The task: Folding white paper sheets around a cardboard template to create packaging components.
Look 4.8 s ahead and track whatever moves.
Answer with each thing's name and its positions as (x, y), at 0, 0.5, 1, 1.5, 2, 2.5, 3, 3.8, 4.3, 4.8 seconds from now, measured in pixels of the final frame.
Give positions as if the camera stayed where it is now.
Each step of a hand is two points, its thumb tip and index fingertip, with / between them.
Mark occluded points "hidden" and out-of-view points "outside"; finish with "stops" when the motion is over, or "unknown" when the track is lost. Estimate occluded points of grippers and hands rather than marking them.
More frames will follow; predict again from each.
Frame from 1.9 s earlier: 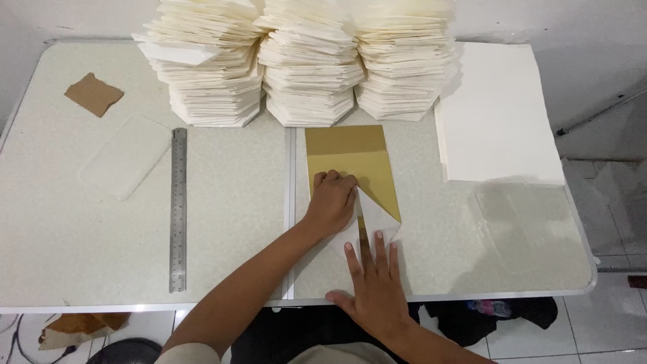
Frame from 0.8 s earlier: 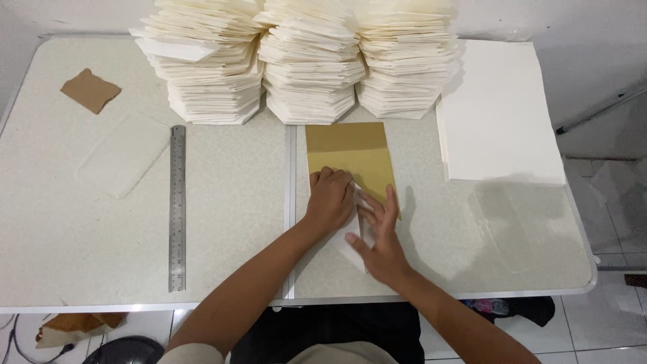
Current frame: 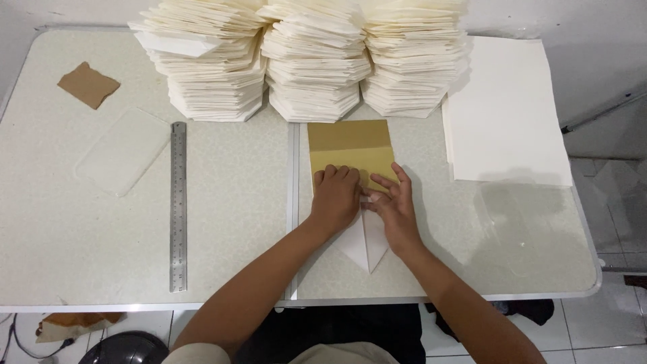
left hand: (356, 184)/(354, 191) (361, 178)/(347, 167) (364, 177)/(346, 146) (362, 175)/(344, 145) (363, 176)/(343, 145) (361, 176)/(341, 145) (354, 179)/(341, 145) (352, 211)/(337, 159) (348, 226)/(342, 203) (333, 209)/(329, 205)
right hand: (374, 194)/(395, 164) (364, 194)/(377, 160) (379, 203)/(406, 158) (393, 231)/(416, 181) (361, 268)/(386, 198) (336, 257)/(367, 185) (324, 216)/(353, 161) (363, 174)/(367, 161) (367, 226)/(377, 210) (359, 208)/(367, 207)

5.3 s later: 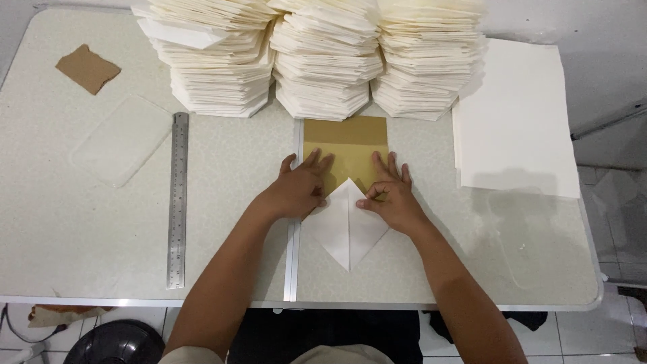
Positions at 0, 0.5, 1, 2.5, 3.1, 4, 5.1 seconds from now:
mustard-yellow cardboard template: (347, 166) (346, 160) (346, 161) (346, 162) (345, 161) (345, 160) (342, 154)
folded white paper sleeve: (349, 221) (345, 217) (345, 222) (344, 224) (344, 225) (346, 223) (335, 217)
left hand: (325, 204)/(323, 199) (321, 197)/(326, 192) (323, 203)/(328, 198) (342, 223)/(336, 201) (344, 222)/(339, 206) (345, 206)/(343, 206) (344, 199)/(340, 197)
right hand: (356, 201)/(365, 203) (356, 196)/(361, 193) (358, 204)/(358, 203) (343, 222)/(356, 203) (343, 210)/(347, 206) (354, 204)/(356, 207) (354, 216)/(338, 205)

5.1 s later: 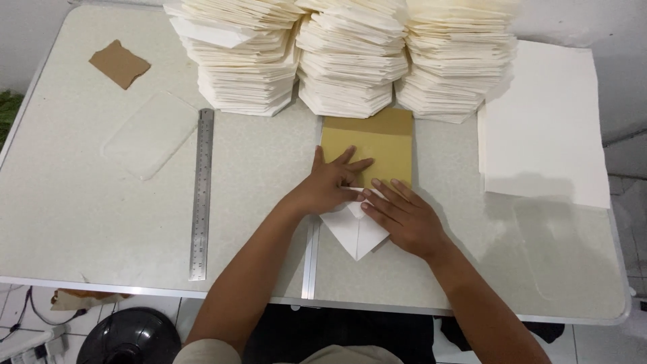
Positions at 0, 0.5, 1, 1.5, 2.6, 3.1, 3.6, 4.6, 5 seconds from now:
folded white paper sleeve: (357, 217) (374, 214) (371, 212) (374, 209) (374, 210) (371, 210) (368, 207) (361, 211) (362, 211)
left hand: (367, 200)/(362, 198) (363, 255)/(380, 201) (358, 226)/(375, 219) (362, 223)/(377, 216) (362, 225)/(375, 218) (359, 221)/(373, 214) (357, 219)/(365, 216) (354, 218)/(351, 216) (354, 214)/(351, 213)
right hand: (375, 218)/(360, 205) (386, 214)/(372, 198) (378, 221)/(368, 217) (365, 232)/(365, 240) (361, 240)/(356, 240) (376, 237)/(374, 220) (380, 228)/(372, 221) (364, 221)/(370, 223) (365, 217)/(370, 218)

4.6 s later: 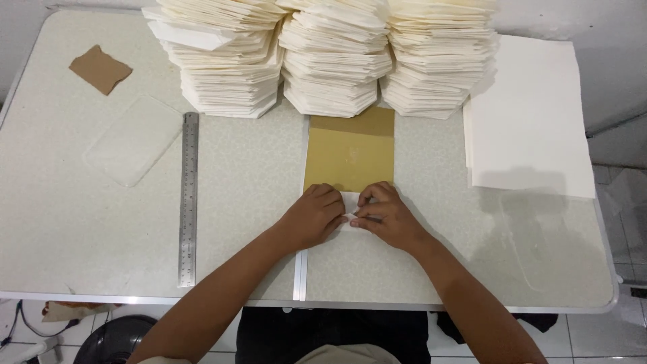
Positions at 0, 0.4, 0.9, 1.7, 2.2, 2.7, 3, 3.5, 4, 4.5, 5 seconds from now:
folded white paper sleeve: (350, 210) (350, 210) (349, 210) (348, 210) (347, 209) (348, 210) (350, 211) (350, 216) (348, 226) stops
left hand: (343, 217)/(340, 215) (343, 213)/(339, 213) (342, 208)/(336, 198) (335, 220)/(330, 191) (338, 216)/(326, 190) (334, 223)/(325, 191) (342, 212)/(329, 193) (338, 211)/(330, 201) (339, 236)/(334, 218) (335, 234)/(338, 220) (344, 236)/(337, 188)
right hand: (353, 220)/(359, 221) (354, 216)/(359, 216) (353, 209)/(356, 202) (353, 210)/(355, 187) (348, 230)/(354, 180) (359, 228)/(364, 195) (352, 212)/(363, 199) (354, 213)/(363, 208) (357, 231)/(362, 218) (355, 234)/(363, 226) (358, 240)/(368, 219)

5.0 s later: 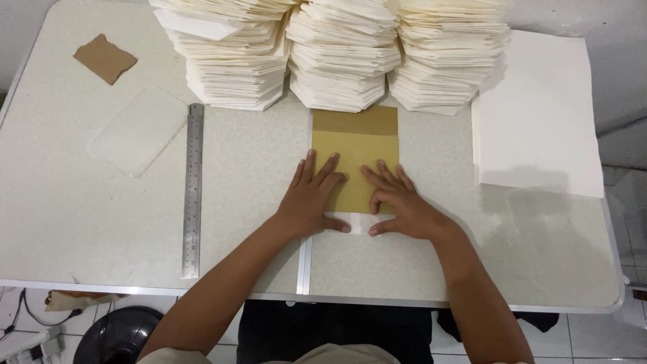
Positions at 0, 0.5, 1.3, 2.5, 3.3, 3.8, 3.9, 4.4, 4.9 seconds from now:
mustard-yellow cardboard template: (355, 160) (373, 181) (399, 158) (417, 149) (396, 157) (386, 175) (386, 176) (372, 188) (372, 188)
folded white paper sleeve: (356, 223) (364, 241) (336, 175) (329, 149) (268, 116) (352, 223) (357, 231) stops
left hand: (351, 230)/(344, 182) (354, 252)/(357, 181) (335, 176)/(328, 181) (297, 151)/(299, 158) (210, 129)/(200, 116) (329, 170)/(336, 161) (336, 179)/(342, 167) (338, 179)/(340, 164) (328, 177)/(339, 147)
right hand: (364, 234)/(375, 214) (395, 171)/(411, 144) (462, 139)/(460, 164) (484, 143)/(476, 164) (451, 145)/(461, 154) (417, 157)/(424, 154) (415, 160)/(421, 157) (359, 193)/(354, 166) (342, 212)/(355, 166)

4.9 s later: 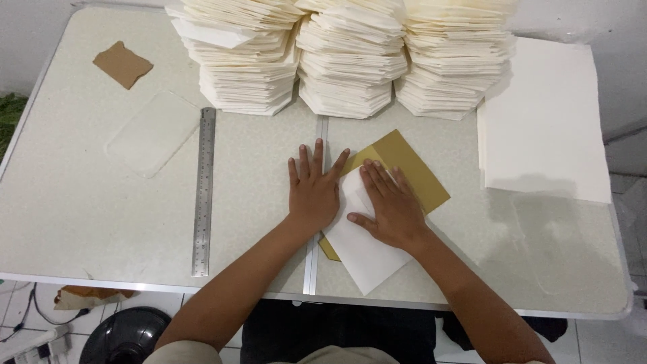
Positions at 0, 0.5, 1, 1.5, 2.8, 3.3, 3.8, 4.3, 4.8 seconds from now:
folded white paper sleeve: (366, 233) (364, 228) (363, 228) (364, 224) (363, 225) (358, 204) (355, 183) (340, 126) (379, 53)
left hand: (334, 181)/(344, 152) (320, 186)/(334, 158) (327, 200)/(326, 160) (322, 212)/(323, 161) (332, 194)/(335, 183) (345, 166)/(342, 161) (328, 136)/(330, 128) (287, 121)/(279, 108) (303, 35)/(307, 25)
right hand: (346, 215)/(360, 171) (360, 204)/(383, 169) (360, 203)/(382, 168) (359, 195)/(376, 161) (362, 185)/(372, 177) (374, 168)/(386, 141) (381, 161)/(401, 129) (384, 154)/(400, 126) (387, 151)/(400, 127)

